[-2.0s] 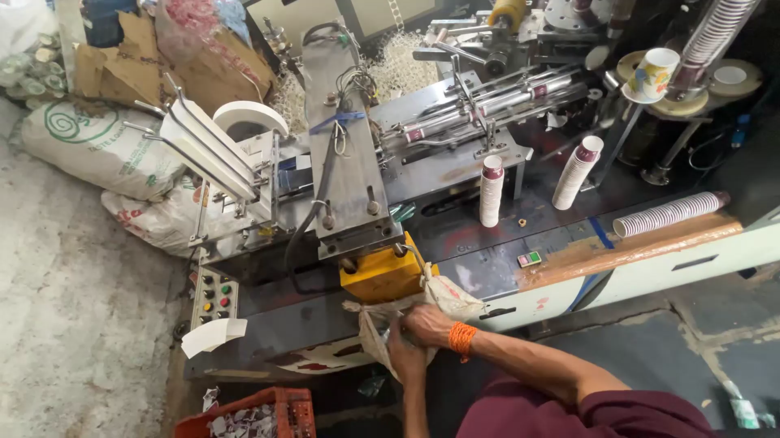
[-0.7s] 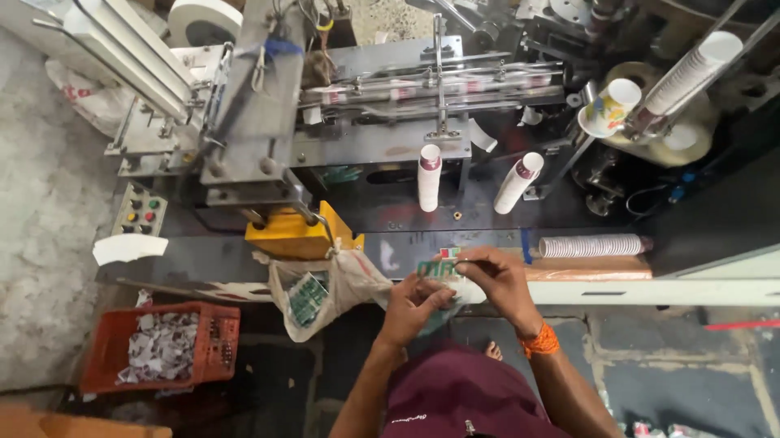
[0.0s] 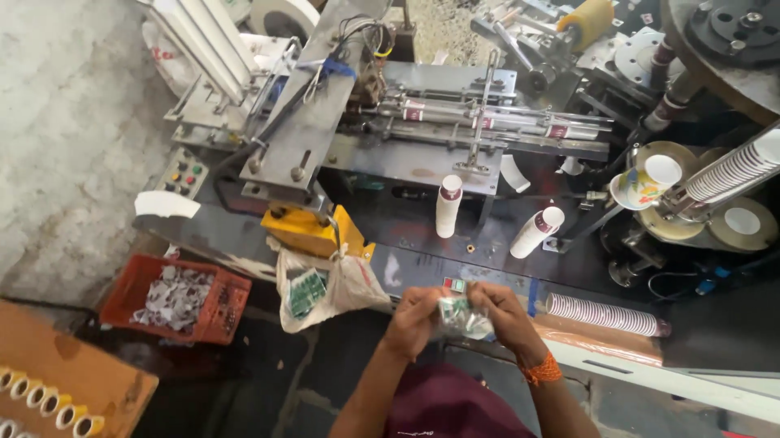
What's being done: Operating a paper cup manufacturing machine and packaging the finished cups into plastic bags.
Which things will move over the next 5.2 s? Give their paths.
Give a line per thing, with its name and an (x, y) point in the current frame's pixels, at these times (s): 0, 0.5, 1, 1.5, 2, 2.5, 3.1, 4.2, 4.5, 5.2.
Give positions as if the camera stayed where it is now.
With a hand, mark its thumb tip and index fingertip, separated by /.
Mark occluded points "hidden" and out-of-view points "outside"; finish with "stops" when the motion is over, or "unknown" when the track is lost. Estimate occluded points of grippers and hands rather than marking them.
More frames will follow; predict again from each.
clear plastic bag with green print: (463, 319) (453, 240) (445, 227) (457, 270) (460, 258) (495, 293) (506, 313) (492, 381) hidden hidden
stack of paper cups: (448, 207) (448, 207) (445, 229) (459, 274) (451, 267) (485, 300) (503, 320) (496, 390) hidden hidden
left hand: (445, 287)/(452, 302) (450, 198)/(451, 198) (441, 218)/(439, 220) (449, 256)/(449, 238) (477, 255)/(483, 248) (494, 307)/(495, 307) (513, 300)/(517, 303) (462, 302)/(455, 299) (316, 282)/(320, 284) (289, 282)/(291, 284)
right hand: (474, 290)/(479, 309) (483, 193)/(472, 190) (464, 225)/(464, 223) (446, 227)/(446, 229) (469, 267)/(477, 259) (519, 273)/(531, 260) (524, 316)/(524, 300) (468, 349)/(471, 321) (478, 397)/(479, 370) (306, 301)/(299, 278)

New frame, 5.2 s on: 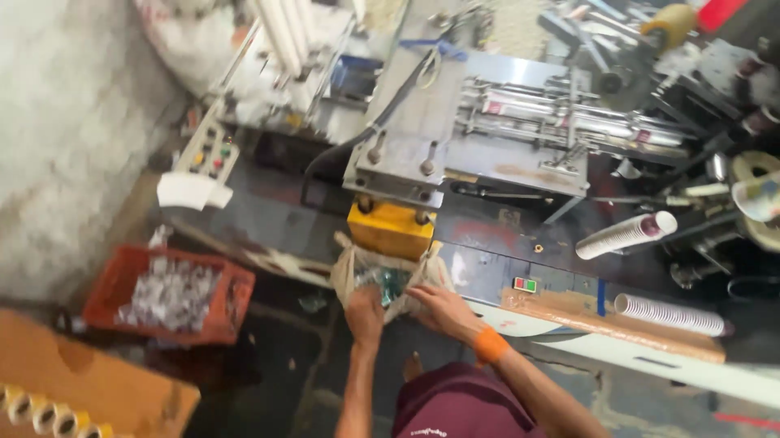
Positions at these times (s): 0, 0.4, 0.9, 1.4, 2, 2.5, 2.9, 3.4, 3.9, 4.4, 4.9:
clear plastic bag with green print: hidden (381, 300) (475, 308) (549, 321) (646, 290) (718, 323) (706, 283) (638, 237) (628, 301) (635, 301) (667, 290)
stack of paper cups: (625, 235) (625, 235) (625, 235) (625, 235) (625, 235) (625, 235) (625, 235) (625, 235) (627, 288) (637, 309) (660, 297)
left hand: (378, 292)/(377, 293) (392, 290)/(382, 274) (458, 272)/(484, 264) (558, 309)/(559, 317) (651, 312)/(640, 278) (748, 287)/(735, 289) (712, 251)/(726, 257) (630, 212)/(628, 220) (602, 241)/(600, 242) (617, 316)/(611, 306) (633, 304)/(637, 289)
right hand: (416, 314)/(408, 289) (392, 293)/(379, 283) (501, 354)/(484, 326) (562, 329)/(565, 305) (679, 275)/(680, 255) (714, 298)/(713, 314) (769, 258)/(757, 260) (660, 230)/(659, 231) (634, 240)/(628, 236) (649, 267)/(653, 259) (670, 288)/(673, 270)

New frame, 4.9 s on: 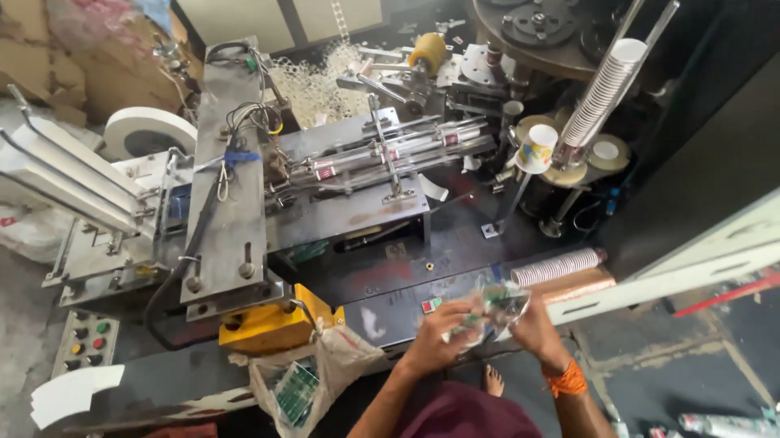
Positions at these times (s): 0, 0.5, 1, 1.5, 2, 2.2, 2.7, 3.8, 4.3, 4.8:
clear plastic bag with green print: (490, 314) (460, 389) (434, 359) (468, 413) (521, 387) hidden hidden hidden hidden hidden
stack of paper cups: (487, 324) (462, 400) (432, 368) (465, 423) (527, 395) hidden hidden hidden hidden hidden
stack of white paper cup blanks: (61, 400) (61, 400) (61, 400) (61, 400) (61, 400) (61, 400) (61, 400) (61, 400) (60, 406) (48, 409)
left hand: (471, 339)/(471, 323) (456, 389)/(461, 377) (434, 353)/(433, 345) (463, 379)/(463, 350) (454, 334)/(453, 325) (465, 347)/(460, 344) outside outside (103, 407)/(86, 401) (107, 419)/(121, 412)
right hand: (490, 312)/(487, 294) (460, 343)/(452, 332) (441, 367)/(439, 356) (488, 360)/(490, 352) (491, 378)/(478, 342) (550, 379)/(539, 351) (439, 409)/(440, 400) (61, 406)/(48, 391) (90, 381)/(84, 371) (68, 417)/(72, 401)

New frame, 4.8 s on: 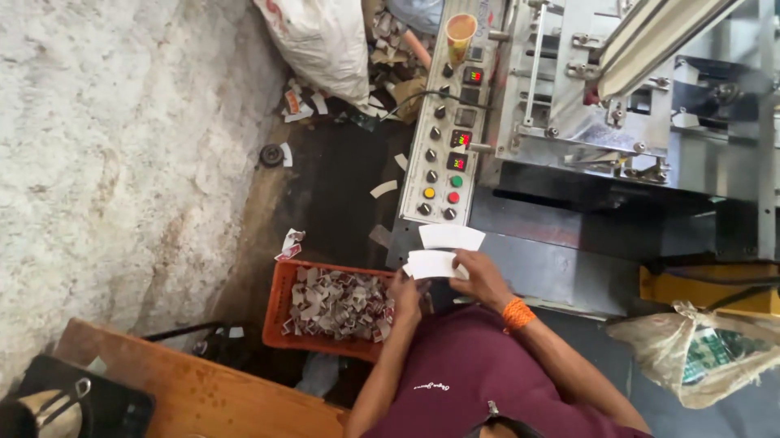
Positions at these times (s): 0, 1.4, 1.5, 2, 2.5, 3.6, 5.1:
stack of white paper cup blanks: (435, 264) (531, 253) (532, 254) (581, 233) stops
small bunch of white paper cup blanks: hidden hidden hidden (552, 198) (577, 92) (509, 209) (512, 213)
left hand: (414, 270)/(412, 263) (497, 251)/(505, 242) (498, 256)/(507, 241) (526, 204)/(536, 185) (542, 100)/(560, 73) (494, 210)/(489, 202) (535, 90)/(552, 64)
right hand: (451, 279)/(457, 264) (518, 260)/(520, 237) (514, 264)/(522, 240) (550, 219)/(561, 189) (580, 113)/(591, 81) (516, 208)/(524, 198) (573, 109)/(582, 75)

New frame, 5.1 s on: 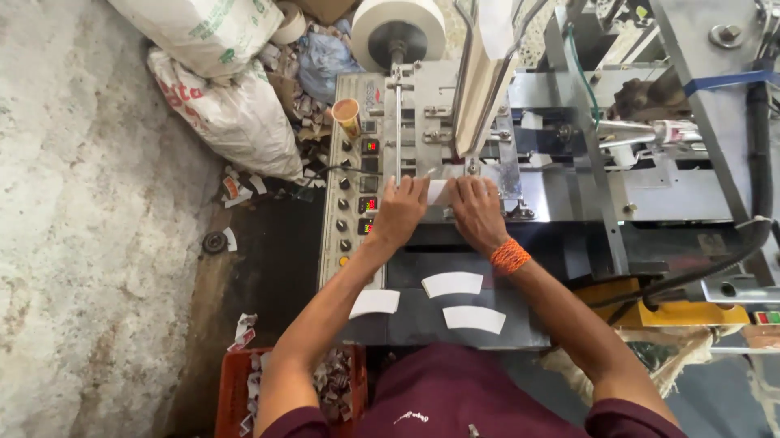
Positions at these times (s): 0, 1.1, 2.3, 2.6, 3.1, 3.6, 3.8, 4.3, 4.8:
stack of white paper cup blanks: (474, 319) (474, 319) (447, 204) (444, 250) (459, 303) hidden hidden hidden hidden
stack of white paper cup blanks: (374, 302) (374, 302) (374, 302) (374, 302) (374, 302) (369, 360) (410, 377) (439, 373) (435, 396)
left hand: (417, 195)/(423, 172) (436, 313)/(438, 300) (423, 206)/(426, 197) (436, 253)/(431, 232) (442, 301)/(436, 293) (364, 337)/(356, 328) (410, 358)/(403, 343) (432, 363)/(430, 339) (398, 226)/(403, 205)
right hand: (457, 205)/(453, 178) (462, 312)/(477, 293) (458, 210)/(461, 195) (473, 251)/(462, 231) (468, 295)/(477, 281) (398, 353)/(393, 325) (441, 370)/(439, 343) (452, 361)/(448, 336) (440, 227)/(435, 203)

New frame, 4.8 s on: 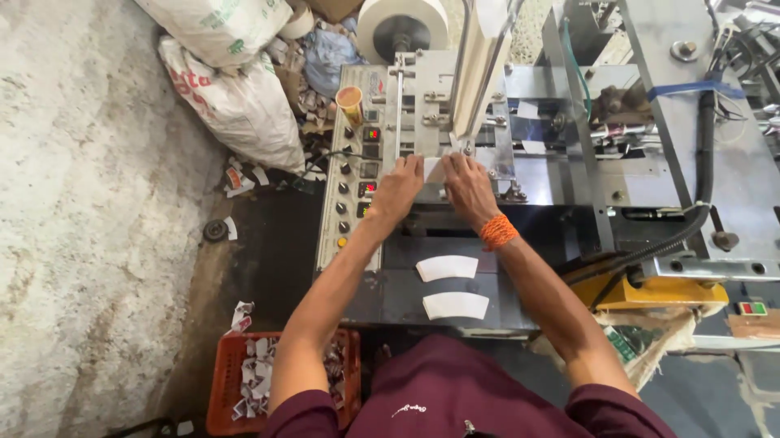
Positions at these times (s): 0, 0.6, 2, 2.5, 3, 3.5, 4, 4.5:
small bunch of white paper cup blanks: (433, 170) (431, 210) (447, 207) (432, 165) (430, 250) (437, 271) hidden hidden
left hand: (409, 180)/(415, 160) (421, 213)/(422, 202) (428, 220)/(432, 199) (414, 175)/(417, 165) (426, 260)/(423, 247) (425, 279)/(419, 272) (431, 326)/(436, 309) (414, 180)/(419, 160)
right hand: (449, 181)/(445, 158) (457, 217)/(449, 201) (463, 221)/(458, 197) (451, 180)/(448, 166) (439, 254)/(443, 235) (444, 273)/(454, 259) (458, 331)/(454, 309) (455, 188)/(452, 158)

